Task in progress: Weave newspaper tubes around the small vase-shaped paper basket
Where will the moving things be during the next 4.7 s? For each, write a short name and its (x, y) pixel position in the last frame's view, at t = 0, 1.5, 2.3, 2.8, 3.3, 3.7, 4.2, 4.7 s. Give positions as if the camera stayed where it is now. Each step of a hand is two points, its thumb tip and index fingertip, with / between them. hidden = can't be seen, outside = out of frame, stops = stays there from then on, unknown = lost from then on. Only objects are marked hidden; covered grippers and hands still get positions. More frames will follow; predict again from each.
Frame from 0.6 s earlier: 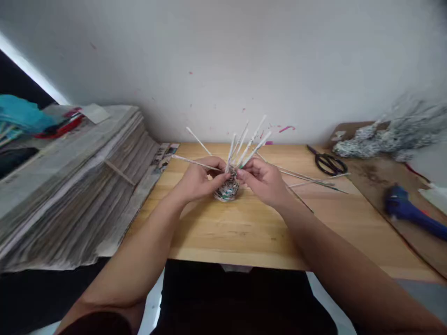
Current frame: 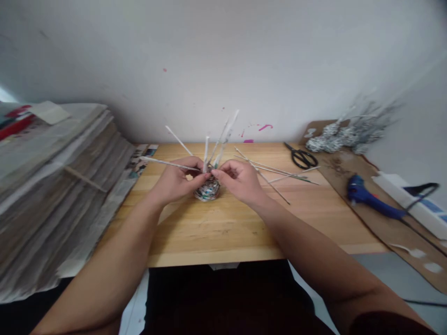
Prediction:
blue hot glue gun: (368, 197) (368, 197) (368, 197) (368, 197) (368, 197) (368, 197) (368, 197) (390, 212)
right hand: (211, 171)/(219, 178) (215, 175)/(215, 178) (215, 176)/(214, 180) (211, 178)/(212, 180) (228, 163)/(228, 165) (250, 153)/(250, 159) (262, 150)/(261, 156) (333, 188)/(331, 176)

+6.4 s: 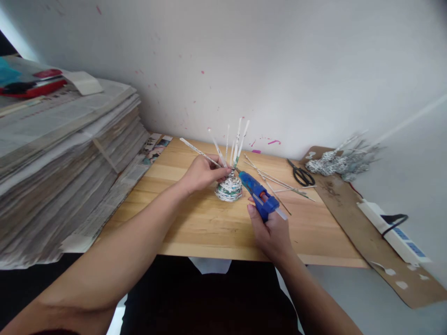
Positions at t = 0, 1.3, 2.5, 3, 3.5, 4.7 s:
blue hot glue gun: (259, 195) (259, 197) (364, 231) (355, 216) stops
rolled newspaper tube: (267, 184) (267, 184) (267, 184) (267, 184) (267, 184) (249, 155)
right hand: (250, 206)/(249, 198) (249, 206)/(250, 205) (371, 237)/(370, 219) (356, 221)/(356, 208) (340, 208)/(332, 202) (250, 154)/(243, 156)

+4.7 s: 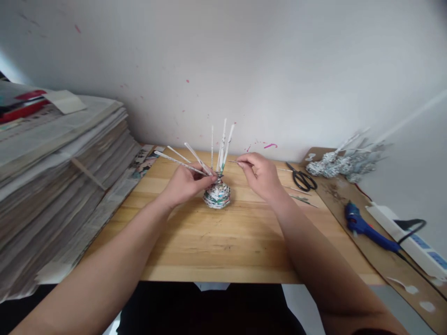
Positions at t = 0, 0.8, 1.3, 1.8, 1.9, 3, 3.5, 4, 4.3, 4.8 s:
woven paper vase basket: (217, 194) (207, 185) (211, 193) (212, 196) (213, 197) (214, 199) stops
rolled newspaper tube: (241, 163) (270, 194) (281, 191) (280, 191) (280, 191) (279, 183) (280, 183) (279, 182) (278, 183) (278, 191)
left hand: (221, 179)/(217, 179) (208, 170)/(204, 169) (215, 176)/(210, 177) (217, 179)/(213, 180) (218, 180)/(214, 181) (220, 186)/(215, 184) (219, 187)/(218, 187) (221, 189)/(218, 187) stops
right hand: (242, 162)/(235, 164) (223, 183)/(224, 182) (239, 173)/(236, 173) (232, 179)/(225, 181) (232, 179)/(225, 183) (229, 183)/(224, 184) (230, 184)/(224, 187) (230, 185)/(227, 192) (231, 187)/(227, 191) (230, 192)/(228, 191)

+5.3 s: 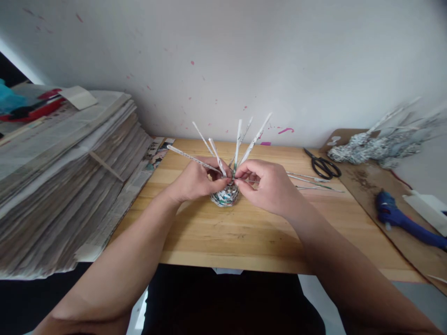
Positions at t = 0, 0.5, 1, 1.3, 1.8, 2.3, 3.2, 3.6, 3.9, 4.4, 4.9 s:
rolled newspaper tube: (297, 187) (298, 184) (295, 177) stops
right hand: (240, 181)/(238, 181) (239, 181)/(237, 182) (243, 181)/(240, 184) (240, 181)/(241, 177) (240, 182)/(239, 181) (245, 183)/(239, 182) (236, 181)/(238, 181) (241, 181)/(239, 181) (239, 181)/(240, 172) (236, 189)/(232, 176) (232, 187)/(234, 182)

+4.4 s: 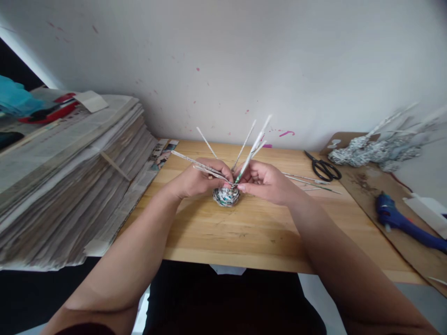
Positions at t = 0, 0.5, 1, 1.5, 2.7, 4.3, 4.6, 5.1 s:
woven paper vase basket: (226, 194) (226, 193) (226, 191) (225, 190) (225, 191) (230, 177) (230, 189) (232, 191)
rolled newspaper tube: (293, 177) (293, 177) (292, 178) (295, 191) (297, 195) (296, 195) (296, 195) (300, 196)
left hand: (231, 186)/(231, 184) (230, 185)/(229, 183) (221, 172)/(215, 168) (224, 175)/(217, 170) (230, 181)/(226, 180) (232, 200)/(243, 182) (228, 172)/(238, 146) (231, 179)/(238, 177)
right hand: (238, 189)/(234, 176) (235, 187)/(236, 182) (233, 187)/(236, 185) (232, 185)/(235, 184) (233, 183)/(233, 182) (232, 181)/(232, 187) (236, 180)/(234, 184) (237, 181)/(236, 184)

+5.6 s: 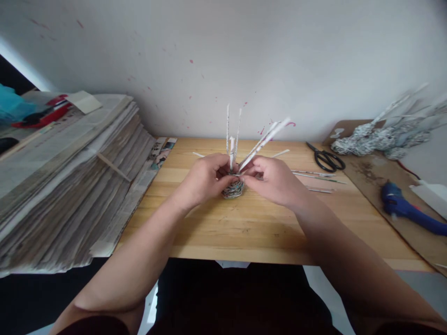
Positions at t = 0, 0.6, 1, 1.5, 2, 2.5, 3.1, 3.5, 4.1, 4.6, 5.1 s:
rolled newspaper tube: (311, 190) (297, 188) (328, 202) (324, 181) (296, 163) (287, 155) (245, 141) (235, 135) (256, 148) (253, 160) (256, 143)
left hand: (236, 177)/(236, 174) (236, 176)/(236, 171) (234, 175)/(236, 173) (234, 173)/(233, 177) (232, 170)/(231, 172) (232, 171)/(235, 171) (228, 171)/(232, 173) (231, 175)/(228, 152) (236, 176)/(245, 165) (231, 171)/(229, 169) (230, 168)/(231, 171)
right hand: (242, 177)/(238, 175) (254, 190)/(252, 199) (243, 177)/(239, 168) (242, 178)/(245, 180) (244, 176)/(240, 168) (242, 170)/(238, 171) (240, 171)/(233, 174) (238, 172)/(232, 176) (243, 172)/(236, 175) (244, 175)/(239, 178) (236, 167)/(232, 170)

